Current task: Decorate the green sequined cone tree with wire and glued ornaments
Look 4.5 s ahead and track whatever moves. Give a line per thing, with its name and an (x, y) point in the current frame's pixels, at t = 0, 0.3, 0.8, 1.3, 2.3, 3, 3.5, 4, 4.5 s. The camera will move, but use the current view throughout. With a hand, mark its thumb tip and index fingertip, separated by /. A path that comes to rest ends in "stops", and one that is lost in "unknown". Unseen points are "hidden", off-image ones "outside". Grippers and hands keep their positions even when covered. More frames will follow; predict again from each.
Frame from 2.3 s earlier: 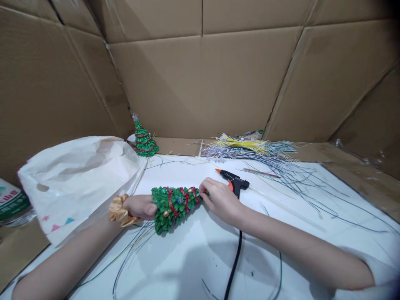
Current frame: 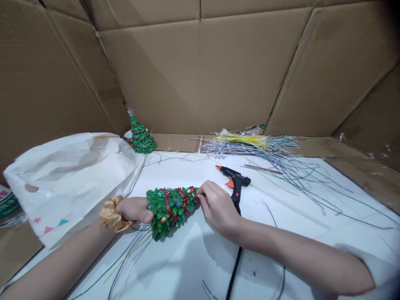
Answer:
green sequined cone tree with trailing wires: (169, 208) (169, 209) (168, 208) (168, 209) (171, 207) (177, 206) (172, 203) (173, 202) (179, 200)
left hand: (146, 224)/(162, 232) (146, 225)/(163, 233) (148, 223)/(172, 228) (149, 222)/(171, 230) (162, 208)/(189, 216) (134, 201)/(167, 214) (139, 221)/(155, 227) (154, 246)/(150, 258) (164, 226)/(186, 181)
right hand: (202, 194)/(199, 200) (202, 197)/(198, 202) (193, 207)/(195, 203) (192, 208)/(197, 202) (194, 200)/(198, 199) (201, 194)/(202, 188) (162, 246)/(154, 233) (165, 242)/(159, 225) (172, 235)/(170, 232)

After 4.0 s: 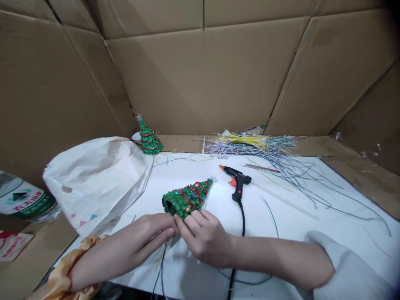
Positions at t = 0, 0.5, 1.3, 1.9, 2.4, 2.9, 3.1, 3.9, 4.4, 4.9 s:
green sequined cone tree with trailing wires: (186, 199) (191, 197) (195, 201) (195, 201) (194, 202) (195, 203) stops
left hand: (175, 233)/(172, 242) (181, 218)/(197, 181) (196, 213)/(197, 175) (194, 215)/(192, 178) (195, 215)/(194, 179) (194, 219)/(193, 180) (192, 219)/(192, 179) (194, 220)/(195, 183) (194, 235)/(196, 182) (195, 233)/(194, 184)
right hand: (183, 231)/(176, 217) (187, 225)/(185, 223) (184, 234)/(179, 232) (183, 235)/(183, 235) (184, 234)/(184, 236) (182, 240)/(179, 239) (184, 242)/(179, 241) (181, 242)/(177, 241) (184, 238)/(177, 240) (185, 239)/(178, 238)

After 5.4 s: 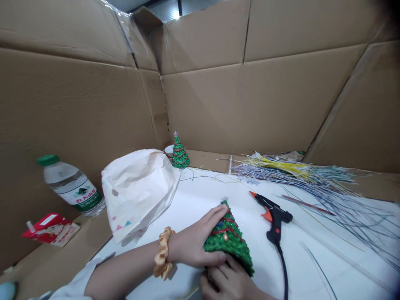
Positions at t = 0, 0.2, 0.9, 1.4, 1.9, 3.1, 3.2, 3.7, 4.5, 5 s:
left hand: (224, 265)/(228, 210) (222, 263)/(228, 210) (215, 260)/(231, 209) (216, 266)/(233, 212) (217, 264)/(234, 212) (219, 259)/(230, 206) (221, 259)/(229, 207) (222, 257)/(227, 204) (221, 252)/(228, 204) (218, 251)/(221, 199)
right hand: (213, 277)/(205, 279) (216, 277)/(207, 280) (216, 285)/(205, 275) (215, 288)/(206, 277) (214, 281)/(210, 280) (210, 273)/(210, 278) (211, 273)/(211, 278) (215, 275)/(209, 272) (213, 274)/(208, 269) (215, 269)/(213, 273)

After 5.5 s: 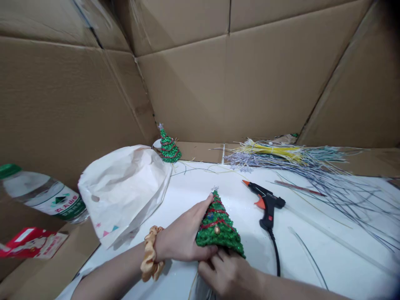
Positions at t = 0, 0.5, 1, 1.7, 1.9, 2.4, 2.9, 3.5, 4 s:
left hand: (210, 252)/(214, 196) (213, 253)/(220, 199) (218, 256)/(222, 198) (215, 252)/(218, 197) (215, 250)/(217, 197) (215, 249)/(215, 196) (214, 249)/(217, 196) (213, 248)/(219, 197) (209, 243)/(217, 198)
right hand: (206, 268)/(204, 269) (212, 269)/(203, 264) (210, 256)/(209, 259) (212, 260)/(204, 259) (214, 263)/(203, 258) (211, 262)/(205, 259) (209, 267)/(200, 256) (205, 276)/(199, 266) (223, 251)/(213, 236)

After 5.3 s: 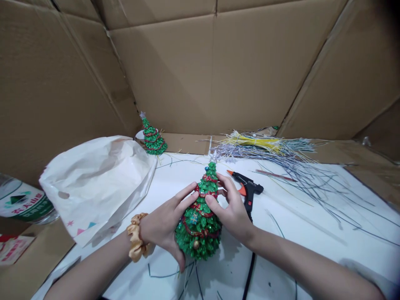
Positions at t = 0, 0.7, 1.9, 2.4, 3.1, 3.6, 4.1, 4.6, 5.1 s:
green sequined cone tree with trailing wires: (202, 218) (202, 221) (200, 227) (200, 220) (196, 218) (197, 226) (197, 232) (200, 238) (200, 241)
flat metal tweezers: (276, 176) (276, 176) (276, 176) (276, 176) (270, 172) (271, 175) (270, 148) (223, 205) (208, 202)
left hand: (182, 278)/(199, 194) (191, 251)/(197, 198) (188, 200)/(197, 194) (191, 186)/(196, 172) (187, 187)/(192, 183) (182, 191)/(191, 183) (183, 196)/(191, 185) (181, 199)/(190, 189) (183, 203)/(191, 191)
right hand: (207, 196)/(212, 174) (205, 203)/(212, 178) (199, 194)/(204, 180) (195, 189)/(196, 182) (269, 173)/(267, 169) (271, 177)/(270, 175) (265, 154)/(269, 151) (221, 207)/(206, 205) (204, 207)/(193, 211)

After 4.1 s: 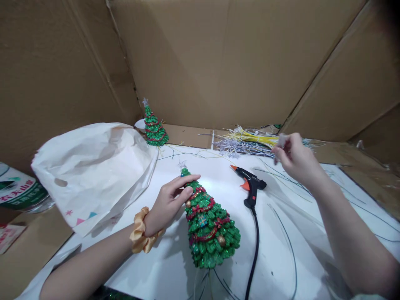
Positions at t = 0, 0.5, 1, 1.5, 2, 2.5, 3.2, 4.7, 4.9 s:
green sequined cone tree with trailing wires: (207, 224) (209, 229) (211, 232) (208, 233) (201, 230) (189, 228) (187, 225) (193, 226) (192, 226)
flat metal tweezers: (281, 144) (247, 196) (231, 194) (220, 211) (215, 250) (207, 246) (206, 242) (206, 173) (204, 186)
left hand: (192, 188)/(199, 178) (190, 191)/(198, 181) (192, 195)/(200, 183) (188, 189)/(193, 173) (189, 188)/(193, 179) (176, 186)/(185, 177) (177, 187)/(185, 179) (175, 185)/(183, 180) (175, 188)/(184, 182)
right hand: (274, 150)/(278, 147) (240, 199)/(228, 197) (224, 199)/(213, 202) (214, 212)/(204, 217) (219, 254)/(202, 242) (216, 287)/(200, 254) (212, 281)/(202, 257) (248, 163)/(210, 167) (247, 158)/(226, 183)

